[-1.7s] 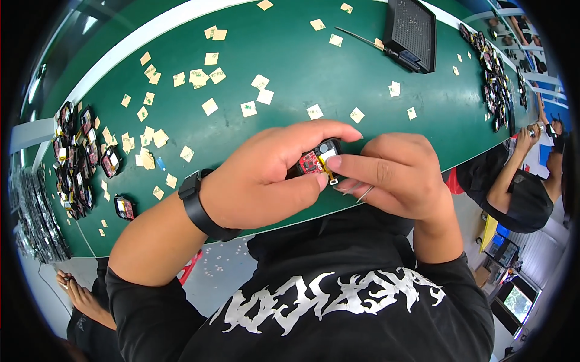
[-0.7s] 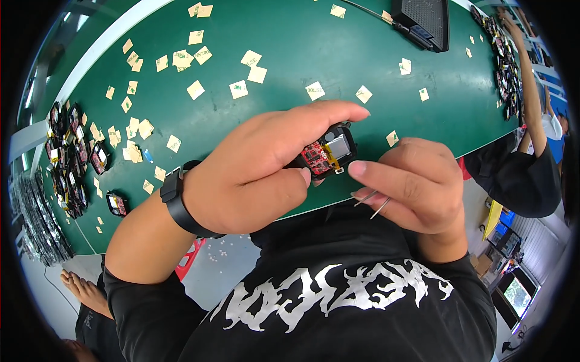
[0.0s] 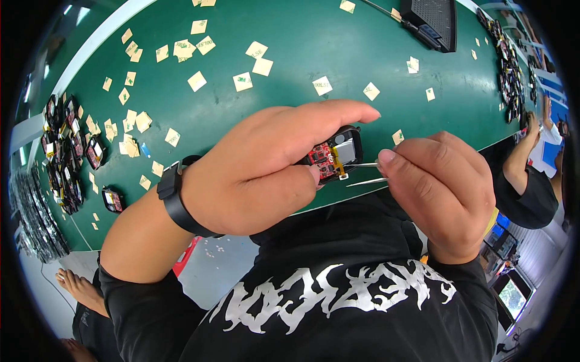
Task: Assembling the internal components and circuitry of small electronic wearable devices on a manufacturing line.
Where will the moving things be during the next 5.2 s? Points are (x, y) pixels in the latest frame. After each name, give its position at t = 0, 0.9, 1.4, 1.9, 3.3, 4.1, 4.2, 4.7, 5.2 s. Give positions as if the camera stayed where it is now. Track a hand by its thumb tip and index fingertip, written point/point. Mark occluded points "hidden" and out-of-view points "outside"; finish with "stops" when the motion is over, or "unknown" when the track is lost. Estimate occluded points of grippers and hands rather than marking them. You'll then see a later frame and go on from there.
open black smartwatch case with red circuit board: (333, 155) (337, 169) (340, 175) (343, 170) (351, 185) (353, 189) stops
metal tweezers: (373, 173) (360, 195) (358, 197) (363, 191) (367, 206) (367, 210) stops
left hand: (304, 187)/(363, 116) (307, 183)/(357, 136) (307, 187)/(361, 144) (311, 186)/(363, 140) (328, 193)/(373, 154) (328, 196)/(374, 153) (326, 197)/(374, 155) (325, 194)/(376, 157) (326, 196)/(375, 162)
right hand: (391, 170)/(396, 154) (373, 194)/(373, 172) (376, 197)/(376, 178) (379, 194)/(381, 173) (377, 203)/(383, 190) (377, 208)/(382, 194) (379, 207)/(381, 196) (382, 203)/(385, 193) (378, 203)/(380, 196)

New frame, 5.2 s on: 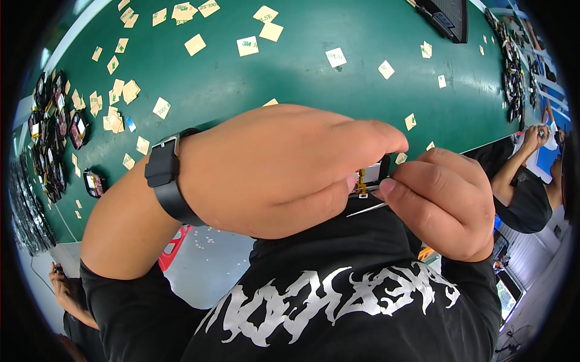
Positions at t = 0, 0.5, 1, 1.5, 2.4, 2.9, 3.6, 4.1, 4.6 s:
open black smartwatch case with red circuit board: (366, 176) (367, 176) (363, 164) (361, 171) (360, 179) (358, 187) (362, 195) (360, 180) (360, 181)
metal tweezers: (378, 198) (379, 198) (367, 233) (403, 200) (378, 202) (372, 203) (368, 208) (411, 213) (377, 208)
left hand: (335, 179)/(389, 143) (332, 178)/(391, 145) (330, 168)/(389, 134) (308, 182)/(386, 139) (303, 189)/(387, 146) (306, 189)/(386, 159) (321, 197)/(383, 168) (328, 183)/(376, 151) (336, 186)/(376, 155)
right hand: (389, 190)/(395, 181) (395, 188)/(406, 186) (376, 199)/(364, 184) (403, 198)/(418, 175) (393, 211)/(399, 178) (392, 203)/(396, 182) (389, 209)/(393, 192) (417, 211)/(431, 186) (390, 215)/(404, 190)

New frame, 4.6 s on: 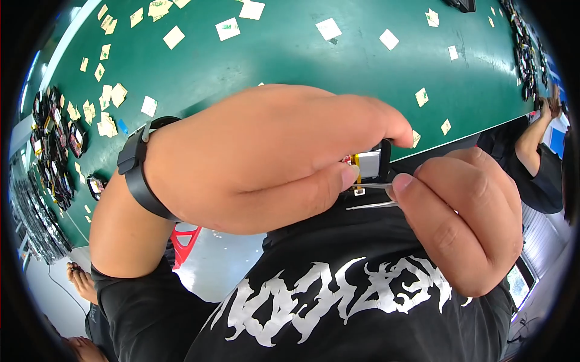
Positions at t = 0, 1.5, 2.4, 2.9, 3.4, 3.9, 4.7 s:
open black smartwatch case with red circuit board: (364, 166) (369, 104) (366, 109) (366, 110) (366, 114) (366, 113) (369, 118)
metal tweezers: (385, 195) (393, 142) (394, 137) (383, 137) (380, 139) (379, 140) (371, 140)
left hand: (337, 173)/(382, 136) (371, 112)/(387, 76) (351, 99)/(379, 75) (354, 101)/(381, 78) (357, 103)/(382, 81) (361, 102)/(382, 83) (344, 120)/(386, 82)
right hand: (401, 202)/(414, 176) (422, 158)/(429, 125) (423, 157)/(424, 127) (406, 154)/(406, 132) (405, 154)/(404, 136) (408, 158)/(405, 135) (418, 185)/(408, 144)

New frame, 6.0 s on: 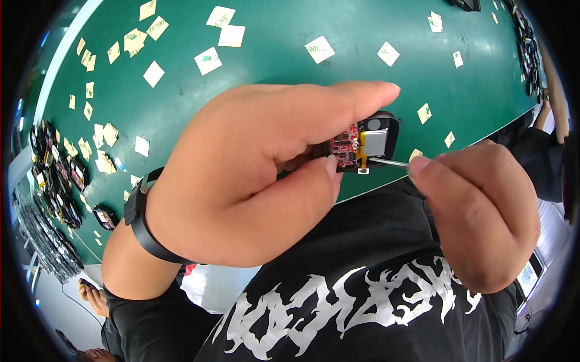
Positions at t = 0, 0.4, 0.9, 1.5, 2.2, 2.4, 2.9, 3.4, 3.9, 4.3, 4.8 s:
metal tweezers: (397, 163) (376, 167) (375, 166) (373, 170) (386, 181) (377, 175) (387, 176) (378, 167) (377, 164) (378, 165) (372, 166)
left hand: (311, 168)/(369, 95) (298, 175)/(366, 98) (304, 179)/(363, 95) (310, 179)/(371, 108) (322, 160)/(372, 98) (306, 166)/(364, 95) (307, 165)/(370, 93) (299, 174)/(364, 95) (309, 175)/(365, 97) (319, 179)/(365, 99) (316, 183)/(367, 104)
right hand: (426, 188)/(433, 157) (406, 184)/(405, 160) (399, 176)/(398, 159) (398, 194)/(395, 159) (413, 195)/(413, 174) (407, 189)/(403, 165) (414, 196)/(411, 163) (403, 181)/(401, 154) (400, 178)/(397, 149) (396, 174)/(403, 153) (396, 183)/(394, 148)

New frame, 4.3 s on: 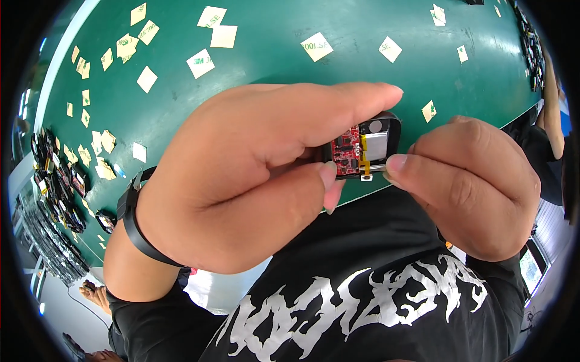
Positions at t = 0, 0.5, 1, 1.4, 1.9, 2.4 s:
metal tweezers: (380, 167) (374, 168) (409, 176) (383, 180) (401, 166) (376, 172)
left hand: (318, 183)/(365, 97) (315, 188)/(367, 103) (328, 156)/(367, 106) (305, 171)/(366, 93) (299, 172)/(366, 94) (303, 187)/(358, 93)
right hand: (398, 176)/(406, 156) (399, 186)/(397, 150) (424, 198)/(428, 159) (406, 192)/(410, 169) (423, 189)/(430, 156) (394, 179)/(395, 159)

